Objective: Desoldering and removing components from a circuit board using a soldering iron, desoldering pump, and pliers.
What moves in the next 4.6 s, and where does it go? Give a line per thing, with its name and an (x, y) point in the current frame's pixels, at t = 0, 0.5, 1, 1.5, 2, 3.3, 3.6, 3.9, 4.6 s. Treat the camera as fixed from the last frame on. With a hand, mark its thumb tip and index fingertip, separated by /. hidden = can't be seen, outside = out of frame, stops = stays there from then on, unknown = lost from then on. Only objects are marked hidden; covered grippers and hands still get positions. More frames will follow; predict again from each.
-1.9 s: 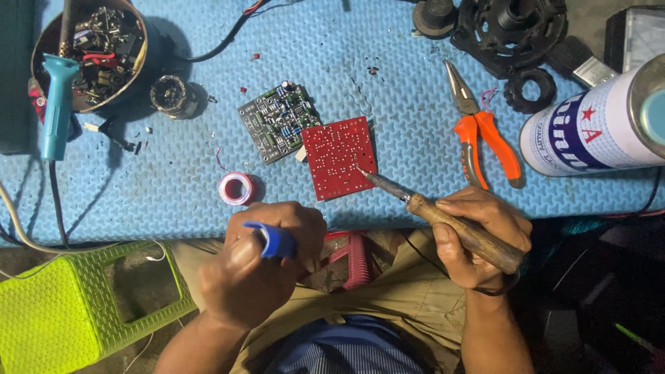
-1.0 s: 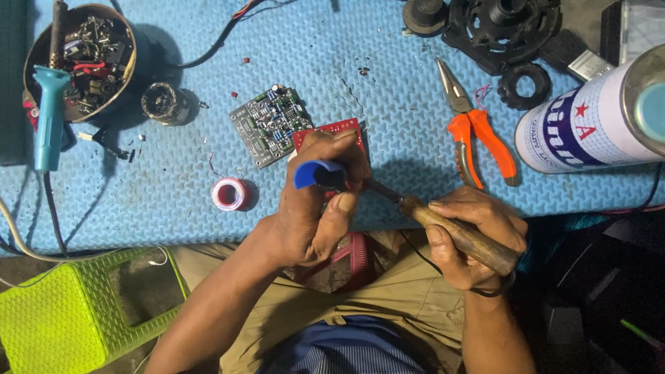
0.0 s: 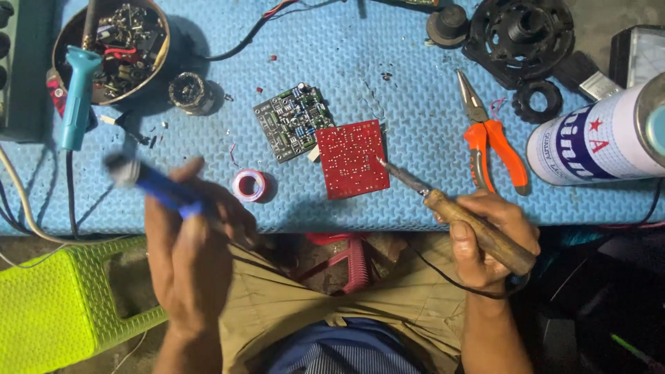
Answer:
wooden-handled soldering iron: (453, 213) (443, 214) (435, 213) (435, 212) (439, 214) (446, 205) stops
blue and silver desoldering pump: (171, 193) (177, 122) (180, 125) (184, 123) (186, 123) (187, 123) (187, 121) (184, 122) (181, 129)
left hand: (202, 216)/(194, 164) (189, 137)/(170, 98) (191, 126)/(175, 107) (189, 128)/(178, 108) (197, 123)/(180, 108) (199, 124)/(181, 108) (199, 123)/(181, 106) (194, 126)/(180, 107) (191, 128)/(175, 111)
right hand: (460, 226)/(467, 203) (449, 225)/(455, 203) (442, 226)/(449, 205) (441, 225)/(450, 204) (449, 228)/(455, 206) (457, 221)/(466, 203) (455, 218)/(466, 197) (453, 219)/(464, 198) (458, 221)/(474, 200)

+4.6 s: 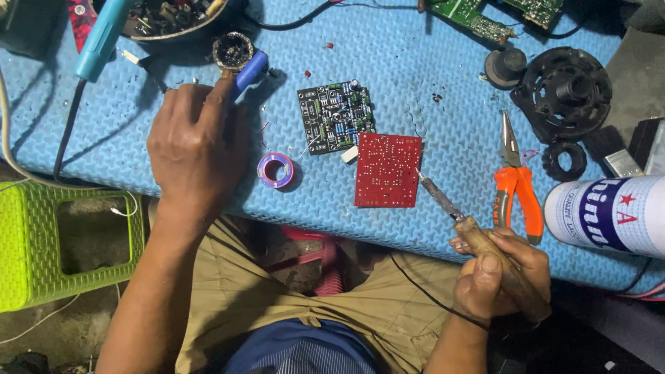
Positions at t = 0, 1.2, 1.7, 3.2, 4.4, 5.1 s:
wooden-handled soldering iron: (476, 238) (478, 241) (478, 242) (486, 239) (522, 229) (513, 224)
blue and silver desoldering pump: (230, 96) (230, 96) (231, 96) (221, 119) (211, 124) (211, 124)
red-backed circuit board: (388, 170) (388, 170) (388, 170) (388, 170) (398, 176) (378, 161)
left hand: (239, 97)/(230, 75) (238, 97)/(231, 76) (237, 99)/(231, 76) (243, 120)/(223, 84) (398, 221)/(382, 141) (326, 171)/(403, 183)
right hand: (488, 259)/(502, 241) (488, 260)/(498, 243) (489, 260)/(498, 242) (496, 252)/(499, 234) (531, 253)/(537, 231) (521, 252)/(534, 230)

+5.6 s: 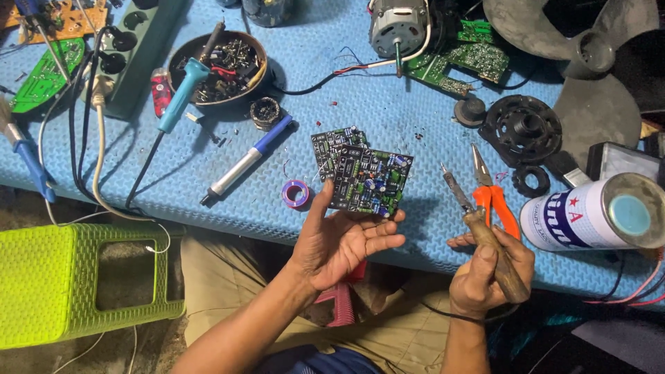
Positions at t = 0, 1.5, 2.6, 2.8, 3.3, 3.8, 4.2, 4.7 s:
wooden-handled soldering iron: (481, 230) (479, 230) (455, 252) (453, 257) (461, 267) (449, 278) (455, 278) (456, 273)
blue and silver desoldering pump: (246, 161) (246, 161) (246, 161) (246, 161) (251, 153) (274, 188) (367, 213) (326, 224)
red-backed circuit board: (370, 182) (374, 180) (386, 192) (394, 188) stops
left hand: (329, 182)/(390, 196) (328, 181)/(392, 192) (394, 245)/(373, 193) (326, 219)/(320, 199) (258, 158)/(251, 140) (274, 206)/(275, 189) (357, 227)/(370, 202) (326, 233)/(342, 218)
right hand: (488, 247)/(497, 232) (484, 247)/(496, 231) (464, 265)/(471, 252) (461, 272)/(470, 258) (469, 288)/(481, 274) (456, 294)/(464, 279) (462, 297)/(472, 285) (461, 287)/(469, 274)

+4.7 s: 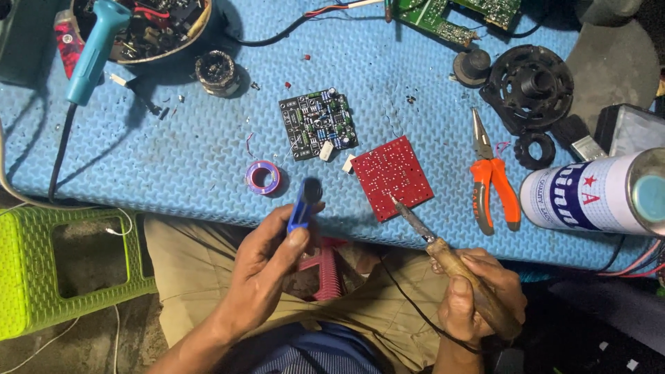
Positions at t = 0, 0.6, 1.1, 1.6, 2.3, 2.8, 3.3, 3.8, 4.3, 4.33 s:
wooden-handled soldering iron: (453, 264) (448, 259) (448, 258) (447, 258) (476, 277) (449, 260) (449, 259) (448, 259) (482, 278) (481, 275)
blue and silver desoldering pump: (301, 218) (303, 267) (305, 219) (364, 176) (352, 221) (317, 242) (346, 203) (366, 194) (354, 205) (345, 208)
left hand: (301, 231)/(321, 209) (297, 273)/(294, 289) (317, 240)/(336, 226) (386, 199)/(393, 156) (372, 239)/(393, 204) (291, 245)/(345, 278) (356, 225)/(379, 209) (387, 209)/(396, 170) (377, 226)/(394, 188) (372, 225)/(388, 191)
right hand: (459, 281)/(466, 265) (454, 275)/(463, 257) (454, 277)/(463, 257) (457, 272)/(462, 256) (485, 300)/(491, 277) (455, 277)/(464, 259) (455, 276)/(465, 257) (455, 274)/(463, 257) (490, 303)/(504, 281) (489, 300)/(503, 278)

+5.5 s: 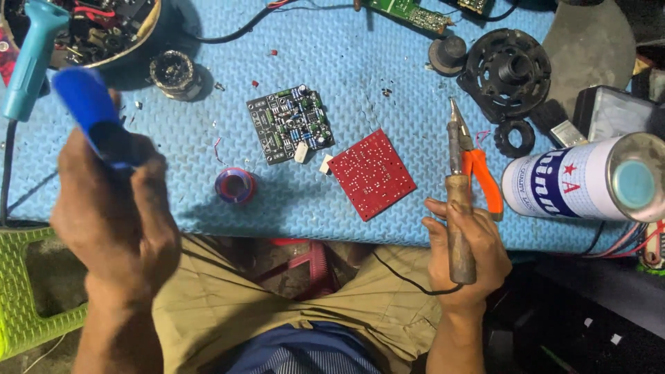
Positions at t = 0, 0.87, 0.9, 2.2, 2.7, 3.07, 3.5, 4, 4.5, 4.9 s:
wooden-handled soldering iron: (458, 192) (430, 166) (430, 166) (470, 199) (452, 175) (452, 175) (451, 173) (456, 172) stops
blue and silver desoldering pump: (112, 143) (150, 128) (152, 130) (137, 140) stops
red-backed circuit board: (372, 175) (369, 175) (369, 176) (352, 225) (364, 223) (364, 220) (364, 210) (370, 210) (374, 208) (375, 208)
left hand: (140, 160)/(104, 106) (175, 123)/(136, 85) (175, 125)/(137, 87) (329, 218)/(339, 201) (339, 217)/(357, 213) (341, 213)/(356, 210) (340, 212)/(354, 211) (341, 211)/(353, 213) (341, 214)/(350, 217) (344, 215)/(352, 219)
right hand: (429, 216)/(448, 212) (361, 210)/(426, 167) (362, 210)/(427, 168) (404, 233)/(465, 224) (426, 220)/(454, 188) (419, 212)/(450, 188) (418, 209)/(451, 189) (419, 206)/(457, 191) (420, 202)/(460, 188) (421, 200)/(459, 188)

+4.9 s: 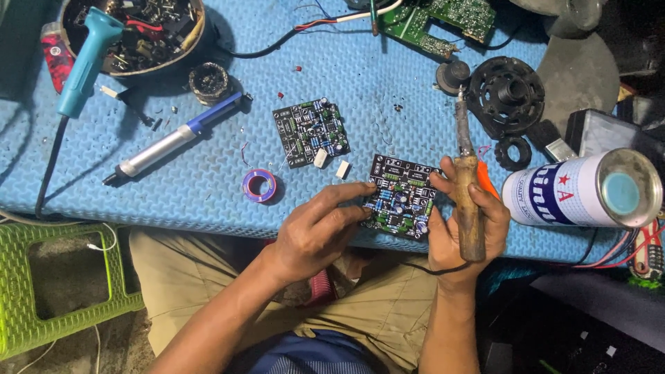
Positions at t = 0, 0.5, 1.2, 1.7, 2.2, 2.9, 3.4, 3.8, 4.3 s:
left hand: (363, 212)/(371, 214) (363, 216)/(370, 217) (363, 217)/(367, 220) (362, 215)/(365, 222) (362, 221)/(367, 220) (373, 226)/(371, 212) (375, 218)/(377, 205) stops

